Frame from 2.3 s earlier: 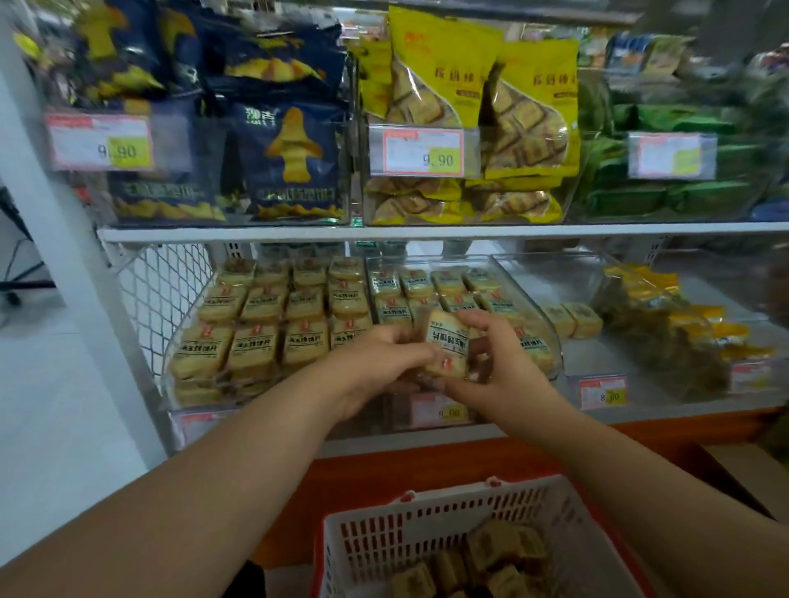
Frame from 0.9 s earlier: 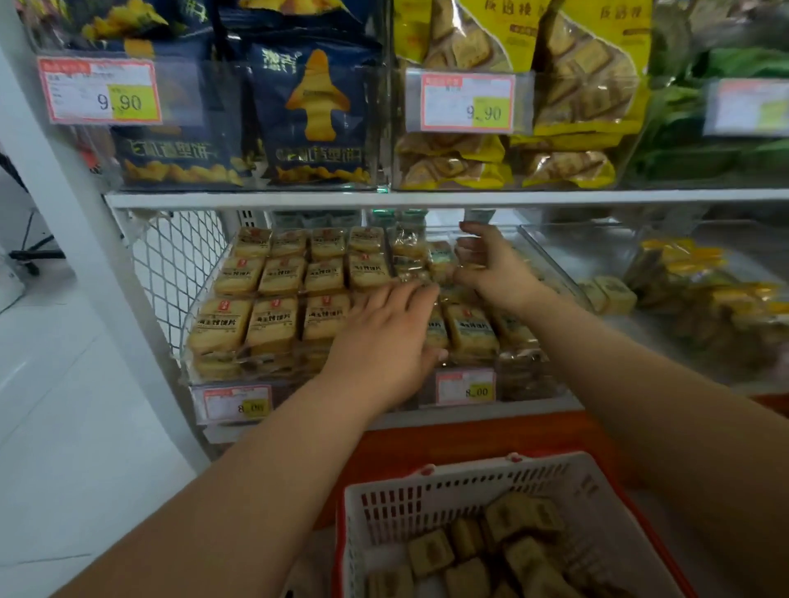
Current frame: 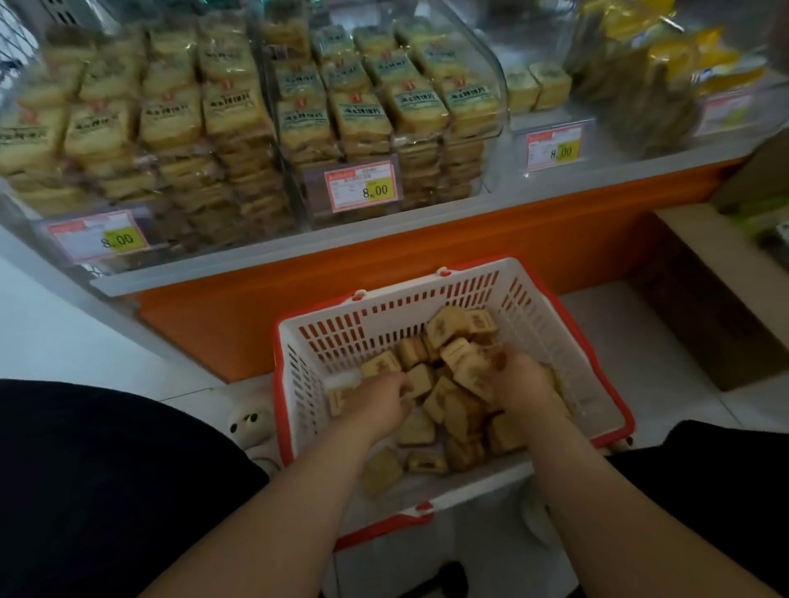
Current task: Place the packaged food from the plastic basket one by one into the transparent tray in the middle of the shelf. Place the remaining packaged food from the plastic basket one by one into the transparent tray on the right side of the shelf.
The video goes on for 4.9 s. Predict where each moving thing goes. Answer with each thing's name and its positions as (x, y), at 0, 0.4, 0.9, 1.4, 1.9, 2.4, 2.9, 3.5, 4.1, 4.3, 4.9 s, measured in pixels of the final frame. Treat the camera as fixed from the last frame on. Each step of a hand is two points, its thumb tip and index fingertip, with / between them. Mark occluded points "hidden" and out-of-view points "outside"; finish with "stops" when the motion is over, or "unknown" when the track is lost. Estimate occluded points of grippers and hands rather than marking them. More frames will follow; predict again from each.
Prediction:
small tan biscuit pack: (472, 367) (466, 373) (493, 387) (478, 448) (489, 351) (529, 158) (568, 54) (488, 86) (484, 72) (473, 47) (473, 65)
left hand: (412, 398)/(411, 385) (410, 388)/(407, 377) (428, 379)/(426, 373) (429, 377)/(433, 379) (471, 335)/(475, 330) (495, 114)/(495, 120) (518, 116)/(521, 57) (504, 119)/(524, 51) (506, 120)/(515, 66) (505, 121)/(517, 69) (504, 123)/(523, 66)
right hand: (489, 366)/(490, 359) (484, 388)/(488, 372) (491, 384)/(507, 371) (479, 439)/(498, 421) (506, 345)/(497, 339) (530, 166)/(526, 151) (560, 75)/(577, 79) (486, 97)/(485, 78) (487, 116)/(472, 48) (475, 86)/(466, 28) (475, 95)/(469, 42)

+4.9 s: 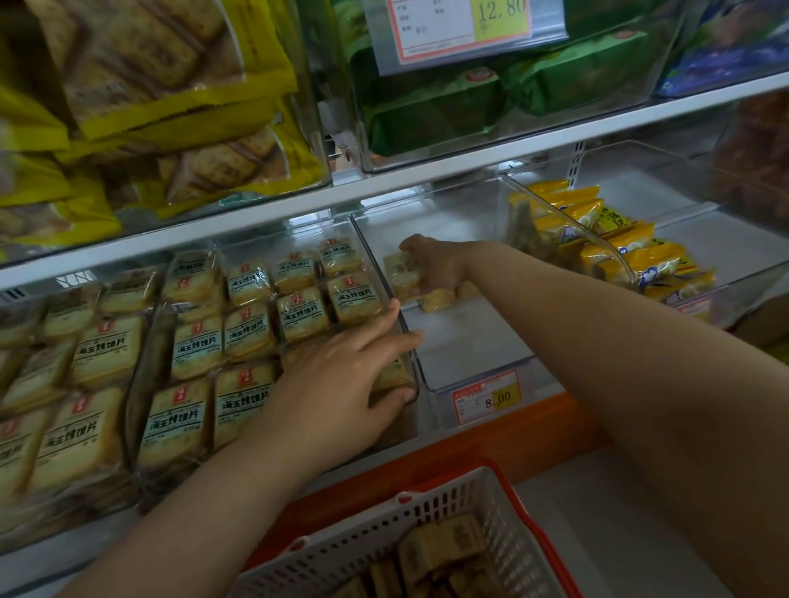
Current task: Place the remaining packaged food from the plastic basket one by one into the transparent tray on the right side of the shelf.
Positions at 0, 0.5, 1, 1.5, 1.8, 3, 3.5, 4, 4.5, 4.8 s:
small tan biscuit pack: (402, 274) (396, 269) (397, 268) (401, 269) (398, 275) (401, 308) stops
small tan biscuit pack: hidden hidden hidden hidden hidden hidden hidden outside (447, 521) (464, 349)
left hand: (415, 391)/(429, 325) (420, 388)/(431, 323) (418, 390)/(430, 326) (421, 388)/(430, 324) (419, 389)/(429, 325) (424, 530)/(432, 511) outside (415, 572)/(436, 561) (413, 492)/(425, 472) (400, 413)/(398, 335)
right hand: (411, 296)/(402, 241) (394, 291)/(395, 244) (397, 286)/(399, 240) (411, 292)/(398, 241) (411, 304)/(395, 257) (486, 502)/(478, 493) outside outside (429, 574)/(452, 503) (465, 359)/(487, 348)

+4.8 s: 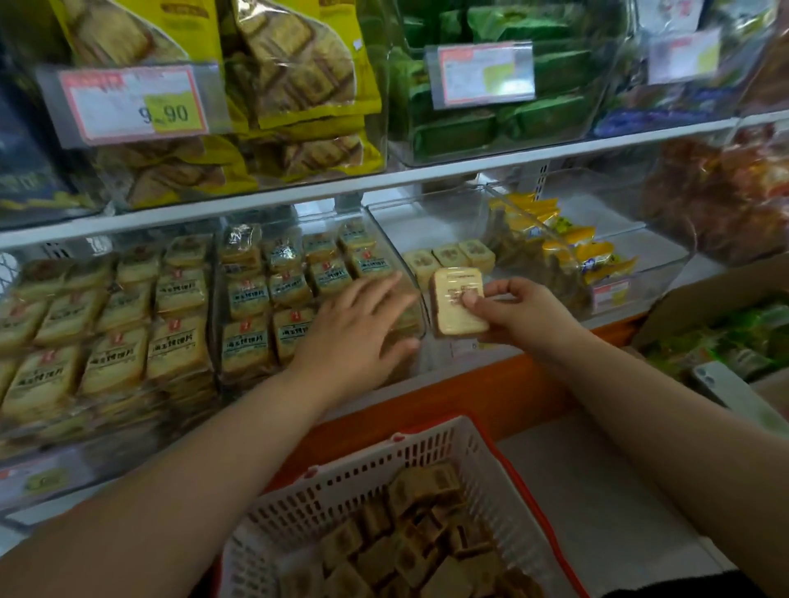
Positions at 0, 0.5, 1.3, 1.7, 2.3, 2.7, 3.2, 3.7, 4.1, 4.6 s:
small tan biscuit pack: (459, 301) (433, 306) (424, 299) stops
small tan biscuit pack: hidden hidden hidden hidden (413, 546) (418, 558) (436, 472) (461, 333) (452, 280) (442, 292)
left hand: (418, 334)/(415, 286) (413, 348)/(432, 302) (414, 347)/(434, 297) (429, 412)/(438, 400) (429, 539)/(420, 517) (421, 555)/(409, 549) (439, 428)/(427, 439) (422, 334)/(417, 308) (403, 349)/(412, 289) (403, 348)/(414, 285)
right hand: (462, 302)/(475, 299) (443, 298)/(443, 298) (445, 276)/(441, 271) (459, 416)/(455, 408) (451, 566)/(444, 545) (434, 590)/(434, 539) (425, 512)/(431, 417) (455, 370)/(465, 293) (444, 302)/(456, 255) (444, 315)/(456, 281)

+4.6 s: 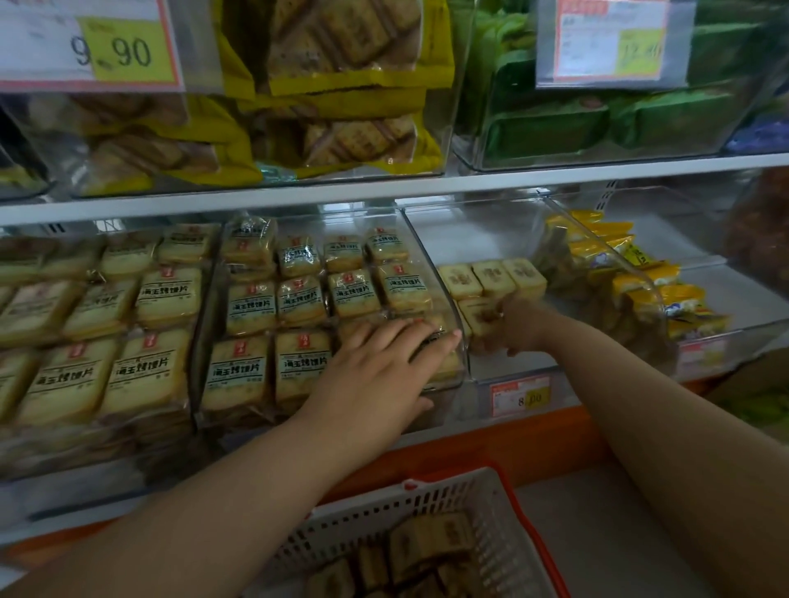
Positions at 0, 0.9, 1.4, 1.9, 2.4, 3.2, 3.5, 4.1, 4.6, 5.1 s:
small tan biscuit pack: hidden outside outside outside (408, 569) (557, 312) (537, 318) (514, 309) stops
left hand: (432, 395)/(456, 320) (433, 519)/(442, 498) outside (376, 595)/outside (421, 550)/(399, 506) (456, 385)/(490, 327) (429, 394)/(475, 333) (436, 386)/(484, 327) (450, 451)/(480, 424) outside
right hand: (480, 346)/(498, 306) (483, 532)/(481, 518) outside outside/(426, 543) outside/(436, 499) (531, 340)/(574, 298) (523, 326)/(575, 282) (507, 332)/(532, 282) (542, 438)/(558, 439) outside

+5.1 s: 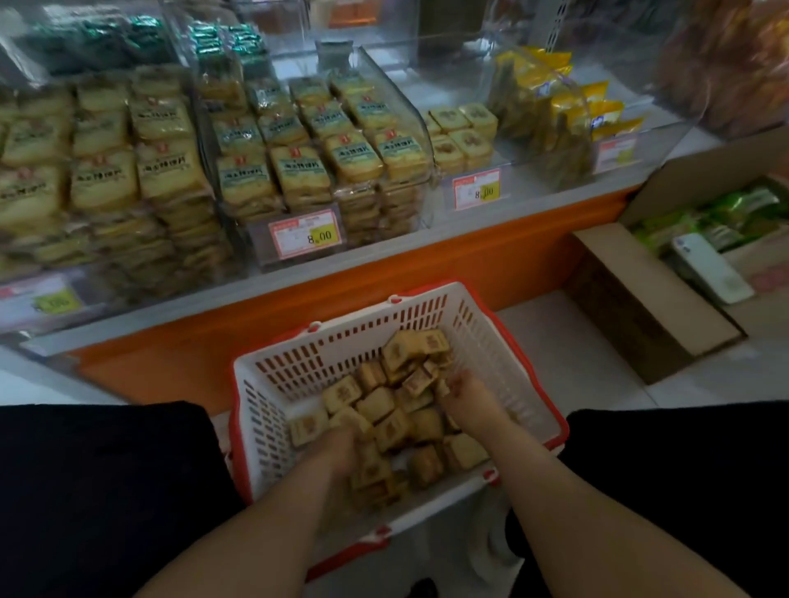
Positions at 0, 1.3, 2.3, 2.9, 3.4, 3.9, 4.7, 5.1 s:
small tan biscuit pack: (454, 409) (424, 283) (527, 107) (510, 145) (507, 144) (497, 130) (498, 140) (498, 140)
left hand: (360, 445)/(360, 438) (428, 306)/(418, 262) (439, 169)/(446, 132) (443, 179)/(456, 143) (444, 180)/(458, 145) (443, 183)/(455, 147) (384, 252)/(395, 243) (343, 406)/(349, 401)
right hand: (440, 391)/(444, 382) (442, 260)/(436, 280) (514, 133)/(551, 112) (508, 158)/(526, 144) (513, 155)/(522, 141) (510, 146)/(507, 145) (469, 220)/(463, 206) (387, 409)/(388, 418)

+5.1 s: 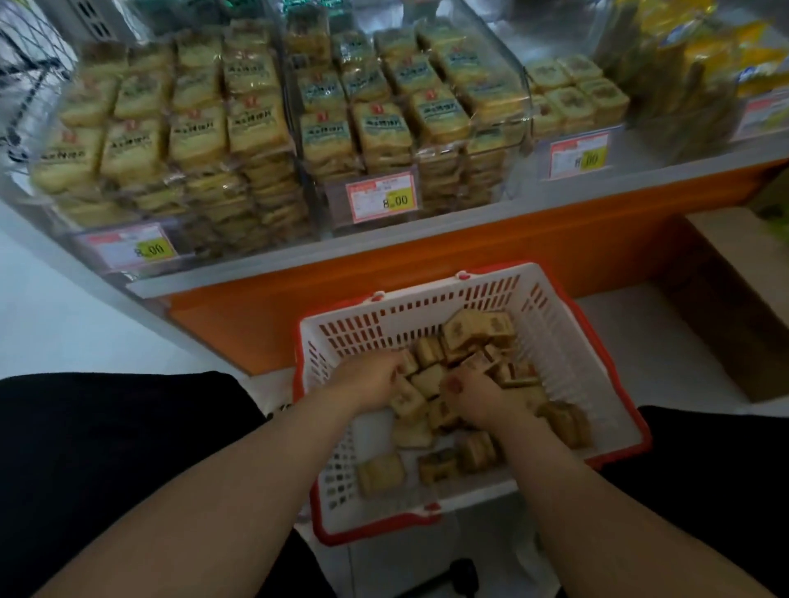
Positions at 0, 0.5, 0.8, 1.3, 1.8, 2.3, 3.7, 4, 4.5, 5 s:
green-label cracker pack: (438, 466) (438, 466) (444, 465) (446, 466) (448, 403) (416, 292) (347, 24) stops
left hand: (399, 379)/(406, 374) (425, 456)/(429, 447) (440, 472)/(435, 470) (434, 478)/(433, 463) (451, 419)/(456, 369) (403, 304)/(446, 213) (323, 135)/(304, 81) (323, 141)/(304, 86) (415, 177)/(418, 138) (436, 325)/(440, 309)
right hand: (444, 388)/(444, 397) (460, 418)/(453, 421) (473, 415)/(463, 420) (469, 408)/(465, 418) (448, 367)/(450, 385) (432, 273)/(436, 277) (348, 17)/(371, 36) (375, 15)/(381, 27) (453, 130)/(446, 109) (484, 302)/(474, 291)

